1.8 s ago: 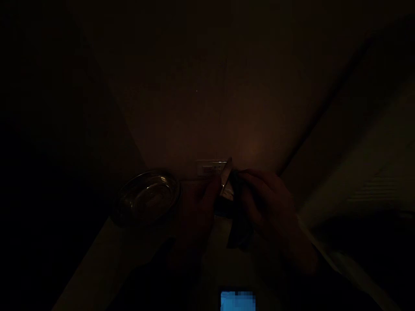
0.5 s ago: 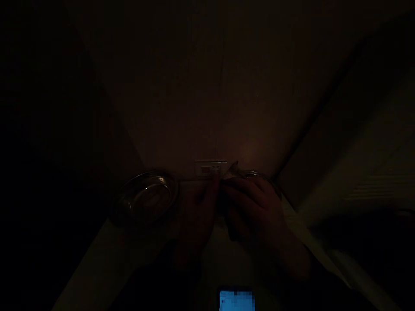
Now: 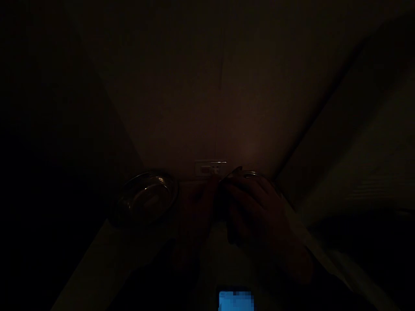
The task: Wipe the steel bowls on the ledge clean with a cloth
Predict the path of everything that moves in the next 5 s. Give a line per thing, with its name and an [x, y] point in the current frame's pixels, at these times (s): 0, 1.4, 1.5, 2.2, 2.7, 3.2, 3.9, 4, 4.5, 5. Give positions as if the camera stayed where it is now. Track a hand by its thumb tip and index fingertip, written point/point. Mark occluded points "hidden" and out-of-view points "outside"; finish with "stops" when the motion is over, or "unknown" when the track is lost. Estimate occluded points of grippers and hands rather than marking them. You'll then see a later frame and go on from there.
small steel bowl: [229, 185] [221, 183] [225, 188] [228, 180] [229, 180] [223, 180] [222, 181] [218, 176] stops
dark cloth: [230, 209] [229, 208] [237, 215] [227, 207] [230, 210] [229, 207] [229, 210] [220, 204] [218, 208] [218, 213]
left hand: [220, 175]/[223, 188] [213, 174]/[218, 183] [217, 176]/[221, 185] [219, 176]/[223, 186] [221, 175]/[224, 189] [213, 172]/[218, 184] [211, 168]/[218, 180] [206, 168]/[213, 181] [199, 173]/[206, 181] [202, 171]/[210, 183]
right hand: [233, 198]/[224, 184] [232, 197]/[222, 183] [241, 188]/[231, 176] [231, 201]/[223, 188] [235, 198]/[225, 184] [233, 198]/[225, 184] [235, 196]/[227, 180] [225, 204]/[217, 187] [223, 205]/[214, 186] [224, 208]/[216, 189]

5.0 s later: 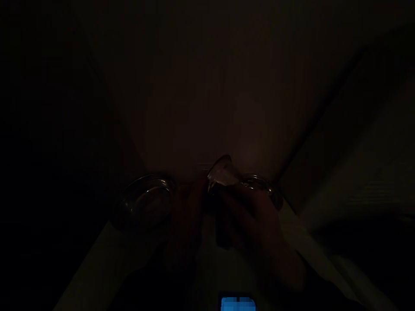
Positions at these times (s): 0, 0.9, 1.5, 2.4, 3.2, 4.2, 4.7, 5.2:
small steel bowl: [221, 179] [226, 179] [225, 185] [224, 181] [220, 186] [225, 179] [228, 181] [231, 182]
dark cloth: [223, 215] [225, 207] [232, 216] [228, 212] [231, 213] [221, 208] [224, 209] [228, 219]
left hand: [207, 174]/[215, 185] [213, 174]/[219, 181] [215, 175]/[221, 187] [216, 176]/[220, 181] [216, 177]/[221, 178] [206, 179]/[211, 179] unknown
right hand: [229, 210]/[221, 192] [231, 208]/[224, 190] [240, 198]/[234, 182] [233, 204]/[228, 187] [233, 202]/[227, 184] [224, 212]/[214, 198] [227, 212]/[219, 199] [234, 206]/[230, 189]

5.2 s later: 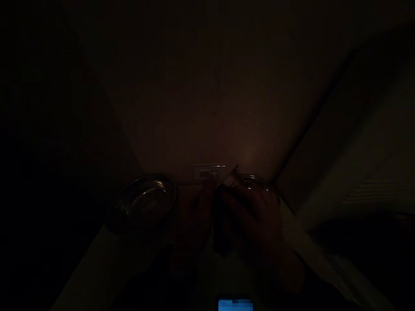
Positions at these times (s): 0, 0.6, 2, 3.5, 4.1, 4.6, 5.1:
small steel bowl: [226, 184] [225, 196] [230, 187] [219, 190] [212, 178] [218, 185] [211, 182]
dark cloth: [222, 221] [234, 222] [224, 216] [249, 212] [238, 197] [241, 193] [243, 189]
left hand: [216, 179]/[221, 201] [216, 180]/[222, 203] [212, 178]/[222, 200] [197, 173]/[208, 184] [187, 168]/[201, 176] [198, 169]/[203, 186] [193, 169]/[201, 185]
right hand: [229, 208]/[225, 191] [243, 192]/[236, 179] [229, 213]/[222, 198] [262, 176]/[256, 166] [233, 199]/[241, 177] unknown

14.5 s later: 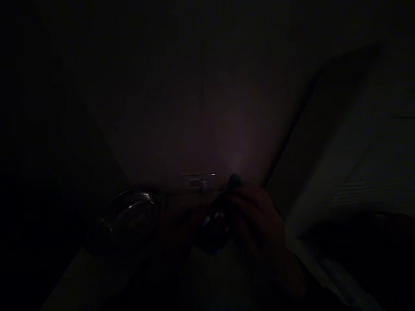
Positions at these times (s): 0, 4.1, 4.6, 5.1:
small steel bowl: [214, 221] [210, 211] [208, 208] [206, 206]
dark cloth: [230, 194] [230, 202] [252, 211] [247, 212]
left hand: [206, 204]/[211, 210] [187, 205]/[190, 203] unknown
right hand: [235, 210]/[223, 198] [223, 232]/[208, 220] [263, 189]/[248, 185] [256, 191]/[244, 185]

